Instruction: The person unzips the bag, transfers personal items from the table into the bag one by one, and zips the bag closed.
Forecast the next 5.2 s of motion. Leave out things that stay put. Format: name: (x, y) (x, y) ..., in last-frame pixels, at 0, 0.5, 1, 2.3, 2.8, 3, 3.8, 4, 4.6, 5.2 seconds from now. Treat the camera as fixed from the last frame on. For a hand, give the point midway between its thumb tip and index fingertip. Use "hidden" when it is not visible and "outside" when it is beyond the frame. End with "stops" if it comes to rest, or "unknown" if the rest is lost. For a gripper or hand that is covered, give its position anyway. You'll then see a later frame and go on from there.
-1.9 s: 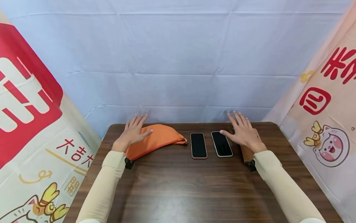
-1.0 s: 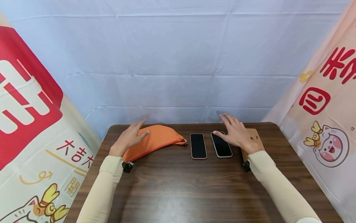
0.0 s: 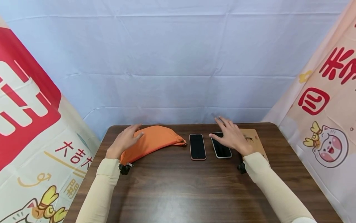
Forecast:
left hand: (148, 129) (145, 134) (144, 137) (140, 139) (136, 141) (135, 141) (131, 142) (130, 143) (128, 146) (127, 150)
right hand: (216, 127) (213, 129) (209, 131) (189, 137) (182, 139) (180, 140) (170, 143) (168, 144) (164, 147) (162, 149)

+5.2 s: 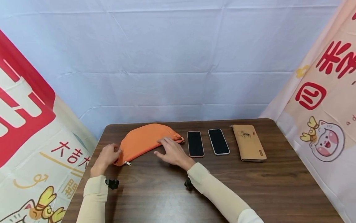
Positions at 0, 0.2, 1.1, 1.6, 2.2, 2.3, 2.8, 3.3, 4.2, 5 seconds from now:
left hand: (125, 149) (125, 150) (127, 150) (128, 148) (127, 148) (127, 148) (129, 149) (130, 150) stops
right hand: (160, 147) (156, 149) (146, 157) (144, 162) (143, 163) (142, 164) (141, 165) stops

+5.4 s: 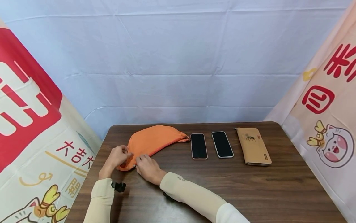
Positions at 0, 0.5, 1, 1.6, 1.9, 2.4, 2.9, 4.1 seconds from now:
right hand: (141, 164) (142, 165) (142, 164) (142, 165) (143, 164) (143, 163) (146, 162) (152, 158)

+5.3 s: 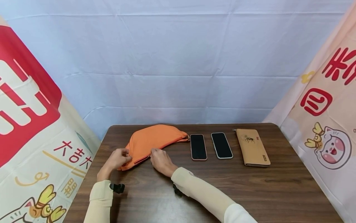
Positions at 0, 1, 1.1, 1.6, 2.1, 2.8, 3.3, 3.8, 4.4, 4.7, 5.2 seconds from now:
right hand: (155, 156) (159, 154) (159, 154) (161, 152) (164, 150) (166, 148) (170, 146) (172, 145) (175, 143) (176, 142) (179, 141)

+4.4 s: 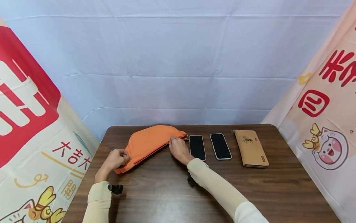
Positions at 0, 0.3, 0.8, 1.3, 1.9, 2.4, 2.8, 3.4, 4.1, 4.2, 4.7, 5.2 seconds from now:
left hand: (133, 158) (133, 158) (132, 158) (132, 159) (132, 160) (132, 160) (132, 161) (135, 161) (144, 154) (146, 151) (159, 148) (164, 150)
right hand: (174, 144) (175, 143) (178, 142) (179, 141) (183, 139) (186, 138) (186, 138) (186, 138) (182, 140) (181, 141) (174, 148) (170, 150)

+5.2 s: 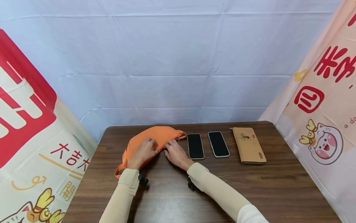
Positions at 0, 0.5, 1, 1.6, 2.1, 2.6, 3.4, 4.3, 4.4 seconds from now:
left hand: (162, 149) (161, 150) (161, 150) (161, 151) (160, 149) (160, 148) (156, 141) (151, 133) (150, 132)
right hand: (168, 150) (166, 150) (165, 150) (164, 152) (163, 151) (162, 152) (161, 155) stops

